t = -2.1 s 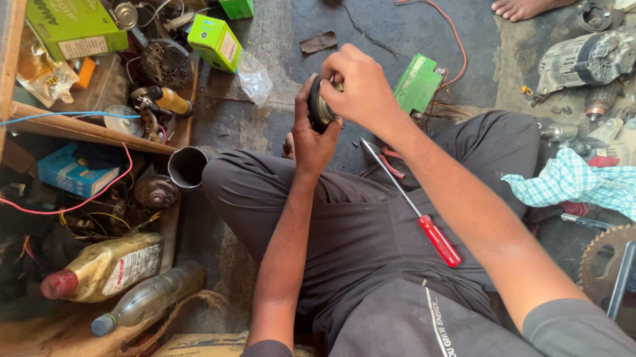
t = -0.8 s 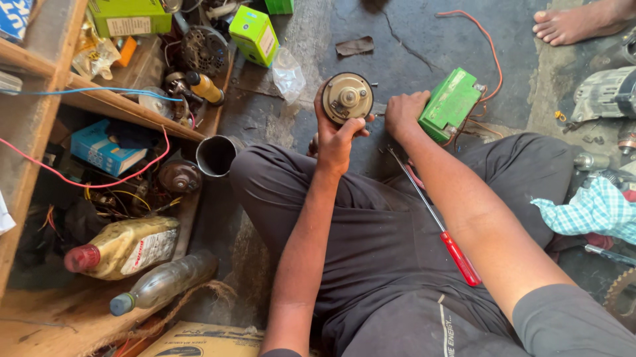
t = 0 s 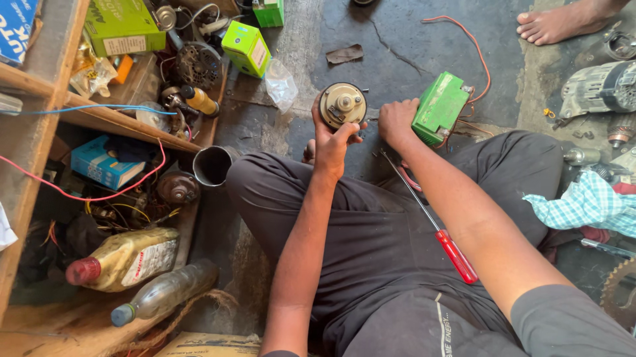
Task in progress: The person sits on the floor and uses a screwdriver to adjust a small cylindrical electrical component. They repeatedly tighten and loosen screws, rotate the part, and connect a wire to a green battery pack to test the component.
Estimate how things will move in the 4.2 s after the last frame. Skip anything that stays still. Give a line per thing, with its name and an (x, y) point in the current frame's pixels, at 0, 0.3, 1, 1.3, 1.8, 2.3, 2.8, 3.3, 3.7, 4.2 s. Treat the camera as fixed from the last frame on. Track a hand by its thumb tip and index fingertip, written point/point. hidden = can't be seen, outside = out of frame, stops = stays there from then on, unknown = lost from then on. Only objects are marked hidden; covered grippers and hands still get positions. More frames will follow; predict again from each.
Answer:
round black and brass electric horn: (343, 106) (346, 107) (361, 107) (365, 109) (367, 110) (369, 110) (373, 112) stops
left hand: (355, 125)/(329, 92) (357, 125)/(334, 91) (365, 131)/(342, 94) (371, 132)/(347, 94) (372, 134)/(348, 94) (375, 134)/(353, 97) (380, 132)/(357, 94) (379, 134)/(356, 99) (378, 135)/(361, 96) (383, 135)/(371, 110)
right hand: (390, 119)/(391, 119) (376, 108)/(378, 107) (382, 127)/(383, 121) (385, 126)/(386, 121) (387, 130)/(388, 122) (388, 128)/(391, 123) (392, 130)/(394, 126) (394, 129)/(395, 122) (405, 129)/(401, 125) (392, 137)/(396, 132)

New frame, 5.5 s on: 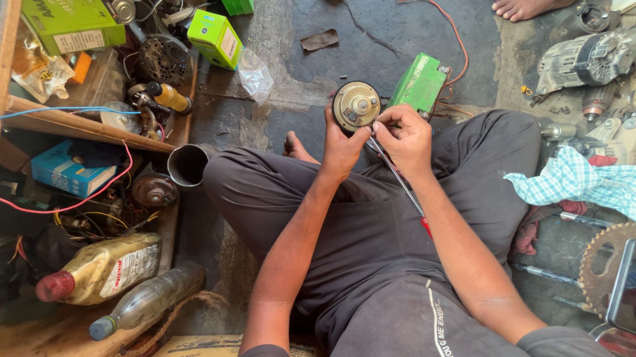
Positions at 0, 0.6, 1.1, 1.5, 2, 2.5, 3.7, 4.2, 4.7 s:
round black and brass electric horn: (356, 106) (356, 104) (355, 103) (355, 104) (351, 101) (350, 101) (348, 98) (349, 101) (376, 114)
left hand: (368, 127)/(346, 98) (368, 123)/(348, 97) (367, 123)/(344, 95) (367, 124)/(346, 99) (363, 123)/(344, 99) (361, 121)/(343, 100) (359, 119)/(340, 99) (358, 121)/(341, 100) (379, 128)/(373, 101)
right hand: (376, 126)/(379, 119) (376, 122)/(379, 116) (374, 121)/(376, 116) (373, 122)/(377, 117) (373, 123)/(377, 118) (369, 131)/(375, 112) (352, 143)/(369, 120) (355, 144)/(370, 114) (384, 143)/(403, 112)

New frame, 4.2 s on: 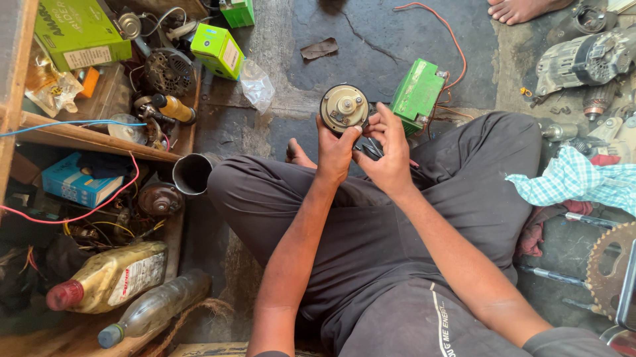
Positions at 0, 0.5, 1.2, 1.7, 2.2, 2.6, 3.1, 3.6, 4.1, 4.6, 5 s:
round black and brass electric horn: (345, 108) (372, 119) (378, 193) (342, 179) (345, 179) (351, 179) (352, 179) (358, 173) (362, 171) stops
long red-handled screwdriver: (405, 193) (405, 193) (405, 193) (486, 198) (489, 203) (500, 212) (502, 209) (511, 184) (504, 187) (490, 191) (508, 206)
left hand: (355, 127)/(338, 107) (376, 133)/(368, 107) (363, 171)/(379, 167) (325, 159)/(341, 156) (329, 159)/(344, 156) (335, 158)/(353, 157) (337, 158)/(358, 158) (346, 154)/(365, 157) (351, 149)/(371, 155) stops
right hand: (352, 149)/(365, 120) (380, 147)/(397, 117) (430, 236)/(441, 215) (517, 259)/(519, 228) (503, 261)/(500, 225) (511, 255)/(507, 221) (514, 254)/(508, 216) (540, 207)/(523, 188) (529, 189)/(535, 171) (532, 185)/(534, 186) (532, 188)/(532, 191)

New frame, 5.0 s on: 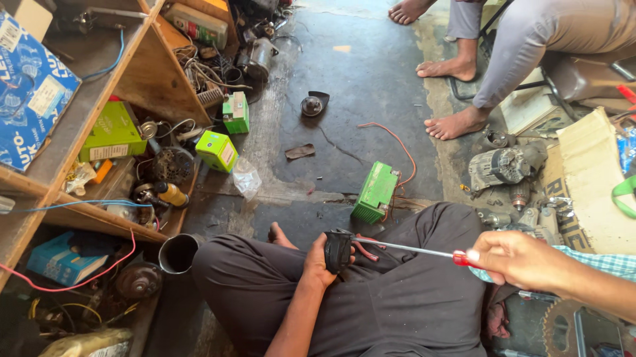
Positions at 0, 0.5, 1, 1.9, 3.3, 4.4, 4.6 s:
long red-handled screwdriver: (432, 252) (435, 262) (436, 273) (436, 268) (438, 285) (430, 292) (434, 289)
left hand: (326, 230)/(345, 235) (330, 227)/(347, 232) (335, 230)/(349, 235) (334, 227)/(350, 234) (341, 233)/(352, 236) (338, 231)/(346, 234) (326, 224)/(336, 229)
right hand: (468, 256)/(470, 260) (468, 269)/(469, 274) (473, 283)/(473, 281) (478, 297)/(467, 274) (477, 315)/(473, 296) (472, 324)/(462, 321) (477, 324)/(466, 312)

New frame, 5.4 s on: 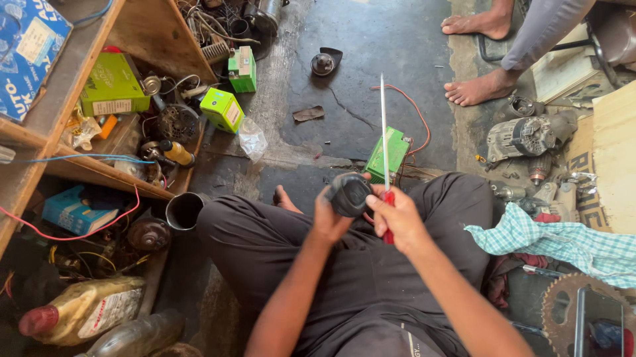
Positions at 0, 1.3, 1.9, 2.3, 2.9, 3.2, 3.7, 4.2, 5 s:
round black and brass electric horn: (350, 194) (324, 187) (325, 186) (325, 186) (328, 186) (324, 186) (331, 193) (324, 189) (325, 190)
long red-handled screwdriver: (386, 162) (390, 246) (392, 246) (392, 246) (394, 244) (390, 240) (395, 259) (386, 249) (383, 253)
left hand: (339, 177)/(357, 173) (329, 186)/(320, 171) (331, 186)/(323, 171) (332, 186)/(324, 172) (334, 187)/(326, 172) (333, 189)/(328, 174) stops
right hand: (369, 198)/(368, 191) (420, 287)/(420, 263) (419, 287)/(422, 265) (420, 288)/(423, 264) (420, 287)/(425, 263) (424, 289)/(426, 264) (427, 296)/(420, 289) (413, 294)/(417, 275) (414, 294)/(403, 283)

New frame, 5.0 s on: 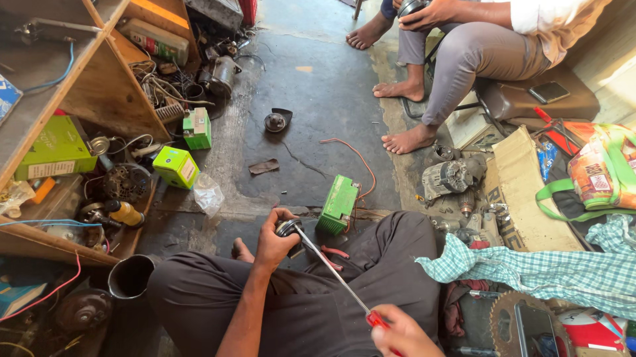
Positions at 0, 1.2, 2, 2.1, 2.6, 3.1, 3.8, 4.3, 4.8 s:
long red-handled screwdriver: (348, 288) (346, 287) (348, 292) (344, 285) (345, 285) (346, 284) (339, 289) (347, 275) (349, 274)
right hand: (380, 324)/(369, 316) (370, 322)/(365, 317) (377, 319)/(361, 325) (372, 322)/(364, 317) (374, 320)/(363, 319) (372, 326)/(377, 304) (375, 319)/(361, 336) (385, 325)/(380, 299) (381, 315)/(379, 289)

